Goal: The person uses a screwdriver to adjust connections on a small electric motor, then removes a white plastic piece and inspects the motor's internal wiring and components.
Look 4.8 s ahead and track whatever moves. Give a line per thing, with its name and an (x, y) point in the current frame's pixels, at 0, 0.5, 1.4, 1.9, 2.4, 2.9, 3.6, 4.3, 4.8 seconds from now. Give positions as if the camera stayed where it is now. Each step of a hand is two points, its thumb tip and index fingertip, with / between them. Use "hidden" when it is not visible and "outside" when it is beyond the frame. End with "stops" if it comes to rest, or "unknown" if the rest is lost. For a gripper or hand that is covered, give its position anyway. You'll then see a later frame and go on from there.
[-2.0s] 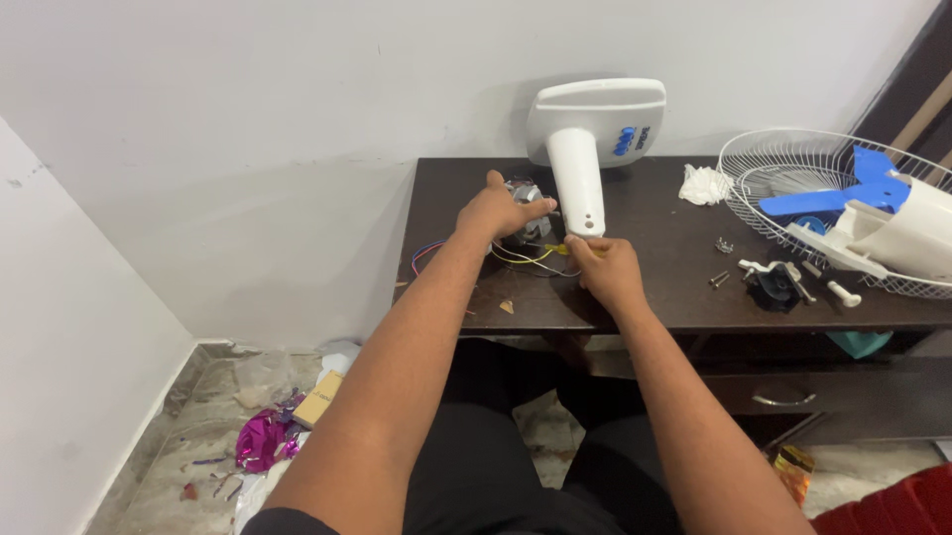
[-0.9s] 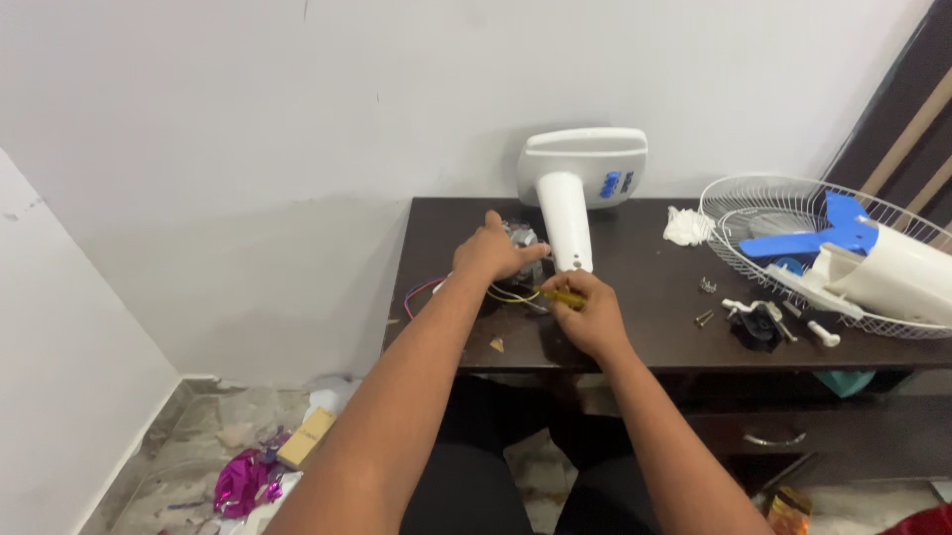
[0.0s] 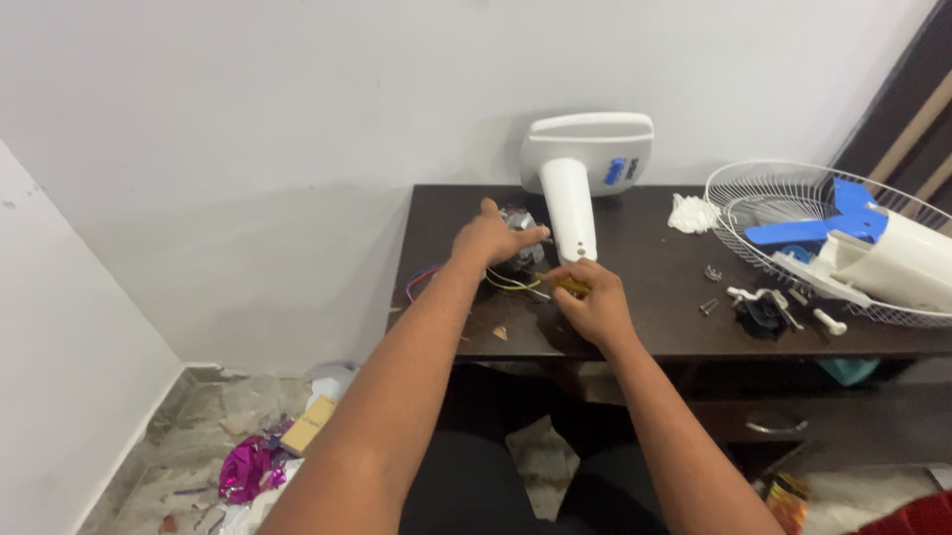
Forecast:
right hand: (550, 281)/(546, 271) (547, 280)/(547, 266) (548, 284)/(546, 278) (548, 280)/(546, 272) (554, 276)/(554, 268) (557, 270)/(554, 269) (551, 288)/(546, 274) (540, 284)/(540, 278) (518, 262)/(544, 254)

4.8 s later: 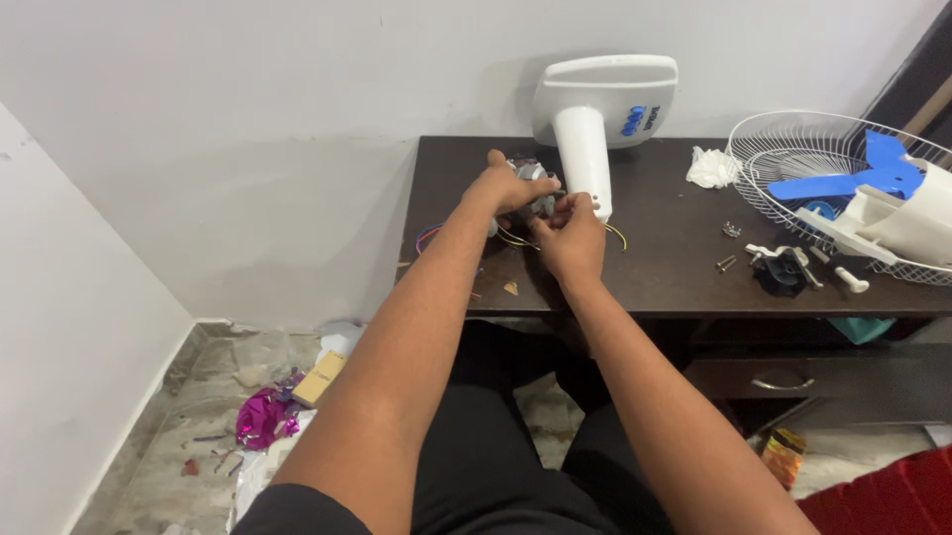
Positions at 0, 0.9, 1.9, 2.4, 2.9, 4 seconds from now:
right hand: (532, 220)/(560, 213) (538, 224)/(554, 215) (533, 226)/(540, 230) (536, 225)/(541, 233) (538, 226)/(545, 231) (540, 223)/(548, 228)

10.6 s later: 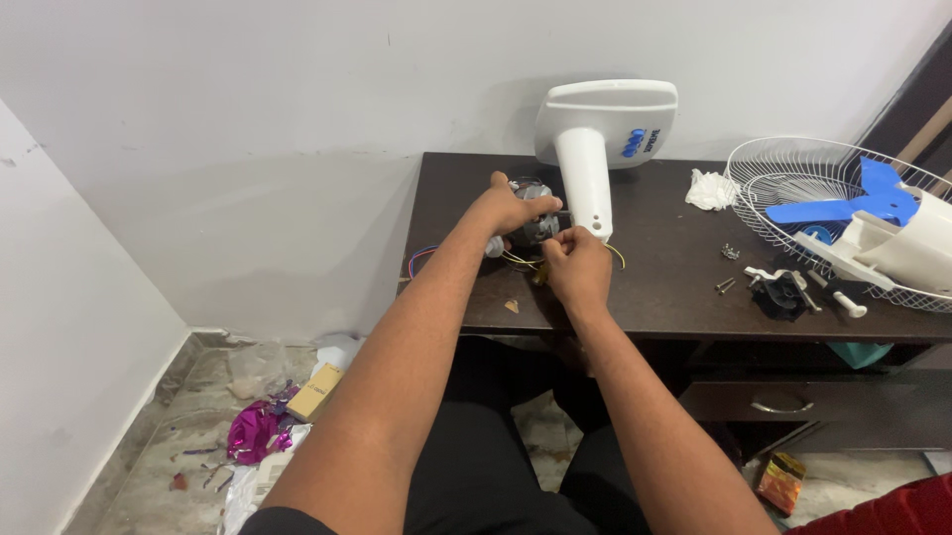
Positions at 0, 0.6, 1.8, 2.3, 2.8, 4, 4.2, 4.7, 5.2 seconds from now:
small metal electric motor with wires: (530, 211) (528, 217) (525, 219) (522, 218) (517, 216) (511, 223) (512, 223) stops
yellow-handled screwdriver: (540, 276) (540, 276) (540, 276) (540, 276) (517, 260) (568, 246) (583, 243) (575, 243) (575, 242)
long metal screw: (552, 238) (591, 219) (737, 299) stops
left hand: (559, 205)/(498, 184) (556, 207)/(495, 185) (545, 221)/(509, 198) (536, 229)/(508, 157) (525, 236)/(530, 170) (535, 188)/(526, 184) (533, 186)/(518, 197) (539, 178)/(515, 194) (530, 187)/(518, 195)
right hand: (551, 243)/(557, 246) (606, 226)/(608, 232) (736, 302)/(742, 300) (676, 303)/(666, 291) (515, 275)/(511, 253) (568, 235)/(574, 245) (587, 231)/(582, 232) (583, 232)/(570, 234) (581, 229)/(570, 236)

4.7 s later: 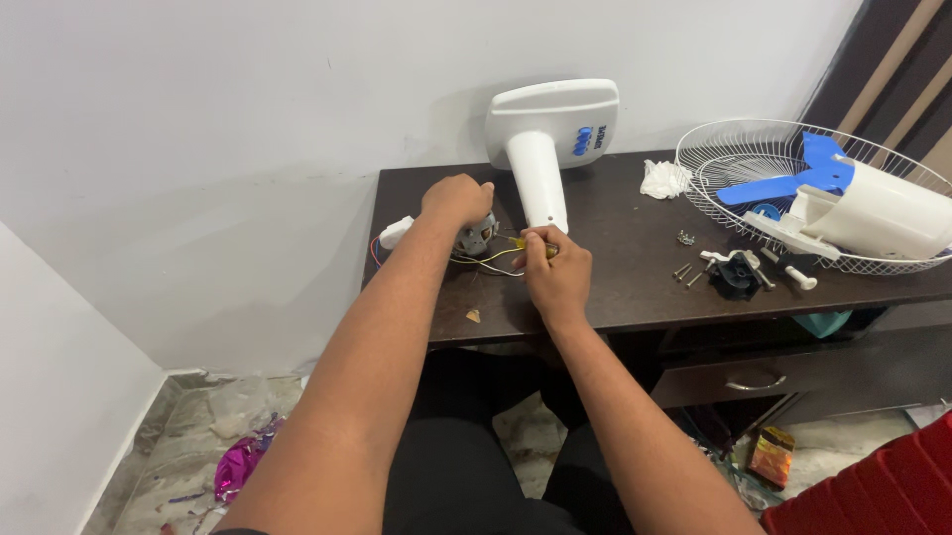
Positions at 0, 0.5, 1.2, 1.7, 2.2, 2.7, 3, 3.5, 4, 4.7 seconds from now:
left hand: (490, 184)/(470, 202) (483, 194)/(473, 203) (485, 202)/(472, 206) (486, 203)/(473, 207) (487, 204)/(472, 207) (485, 202)/(471, 203) (483, 204)/(473, 207) (503, 195)/(474, 201) (502, 208)/(476, 205) (497, 213)/(474, 212)
right hand: (533, 233)/(521, 236) (531, 229)/(522, 238) (531, 230)/(530, 238) (521, 236)/(531, 241) (523, 235)/(529, 247) (520, 236)/(524, 247) (505, 243)/(509, 233) (512, 241)/(513, 235) stops

